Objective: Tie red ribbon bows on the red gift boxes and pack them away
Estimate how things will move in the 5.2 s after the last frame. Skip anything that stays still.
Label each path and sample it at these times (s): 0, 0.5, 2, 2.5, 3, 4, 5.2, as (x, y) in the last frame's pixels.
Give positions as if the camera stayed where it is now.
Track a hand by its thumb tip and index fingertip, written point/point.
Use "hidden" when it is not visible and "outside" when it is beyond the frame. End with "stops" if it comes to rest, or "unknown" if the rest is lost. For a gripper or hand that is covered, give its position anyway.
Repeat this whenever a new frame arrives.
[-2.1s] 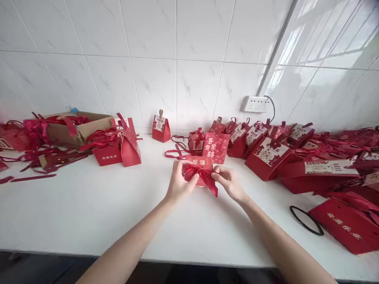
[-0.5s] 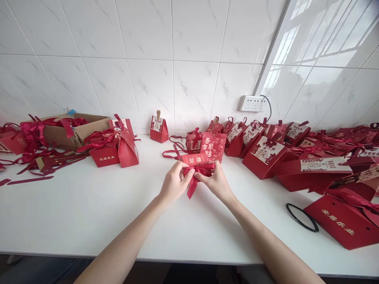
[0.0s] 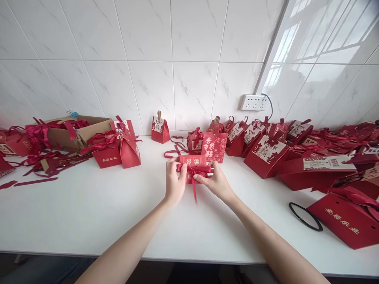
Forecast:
left hand: (183, 165)/(183, 167) (182, 162)/(181, 159) (190, 165)/(181, 159) (194, 167)/(185, 158) (195, 172)/(180, 159) unknown
right hand: (195, 174)/(204, 168) (197, 174)/(206, 183) (211, 165)/(215, 173) (211, 162)/(214, 171) (205, 172)/(209, 176) (198, 185)/(200, 192) (210, 164)/(211, 176)

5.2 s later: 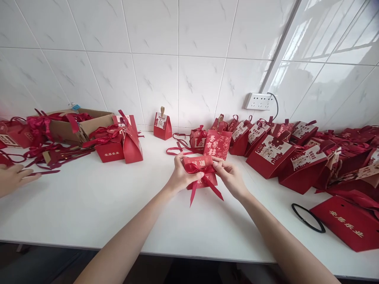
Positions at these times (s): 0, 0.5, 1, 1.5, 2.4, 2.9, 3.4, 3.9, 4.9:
left hand: (204, 173)/(187, 156) (204, 172)/(192, 158) (199, 166)/(186, 158) (199, 167)/(187, 160) (205, 176)/(196, 164) (197, 166)/(191, 163) (192, 160)/(186, 167) (191, 160)/(186, 168) (199, 165)/(191, 155)
right hand: (215, 162)/(216, 174) (214, 160)/(213, 170) (192, 190)/(189, 207) (189, 193)/(194, 206) (221, 171)/(221, 164) (214, 165)/(217, 170) (216, 162)/(220, 170) (219, 163)/(213, 157) (208, 185)/(211, 150)

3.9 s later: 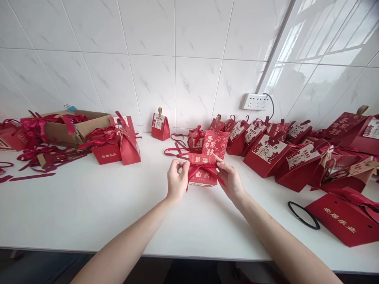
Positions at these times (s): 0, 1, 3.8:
small red gift box with ribbon bow: (203, 170) (195, 168) hidden
left hand: (188, 160)/(184, 168) (196, 165)/(188, 156) (200, 183)/(206, 183)
right hand: (217, 163)/(210, 157) (205, 185)/(209, 150) outside

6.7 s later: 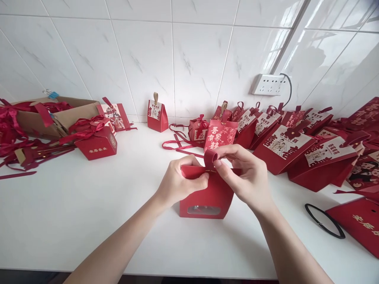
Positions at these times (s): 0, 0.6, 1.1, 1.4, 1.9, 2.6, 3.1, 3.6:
tall red gift box with window and strap: (205, 193) (205, 192) (205, 193) (206, 193) (206, 196) (206, 196) (202, 206) (204, 205)
left hand: (208, 176)/(202, 179) (213, 175)/(202, 178) (212, 175)/(197, 181) (211, 176)/(196, 182) (213, 175)/(198, 182) (209, 174)/(195, 183) (214, 180)/(202, 184) (213, 178)/(201, 183)
right hand: (212, 164)/(211, 158) (210, 161)/(209, 163) (212, 177)/(204, 170) (213, 174)/(206, 173) (214, 174)/(212, 179) (216, 175)/(216, 180) unknown

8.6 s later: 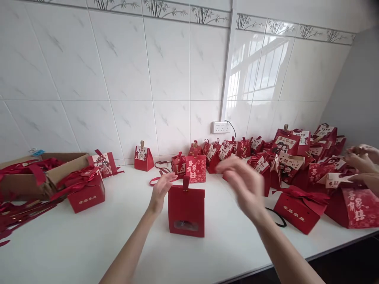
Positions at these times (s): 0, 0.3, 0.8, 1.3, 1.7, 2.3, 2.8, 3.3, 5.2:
tall red gift box with window and strap: (187, 211) (193, 210) (193, 211) (185, 199) (188, 194) (202, 231) (209, 241) (201, 194) hidden
left hand: (170, 179)/(174, 174) (187, 194)/(184, 196) (187, 196)/(185, 200) (173, 188)/(175, 196) (182, 198)/(186, 186) (176, 190)/(184, 184) (175, 185)/(177, 182) (186, 196)/(190, 191) (178, 198)/(180, 197)
right hand: (209, 173)/(204, 171) (187, 183)/(192, 189) (193, 185)/(194, 191) (194, 183)/(198, 173) (192, 185)/(187, 181) (195, 193)/(196, 202) (197, 199)/(210, 205) (210, 171)/(206, 173) unknown

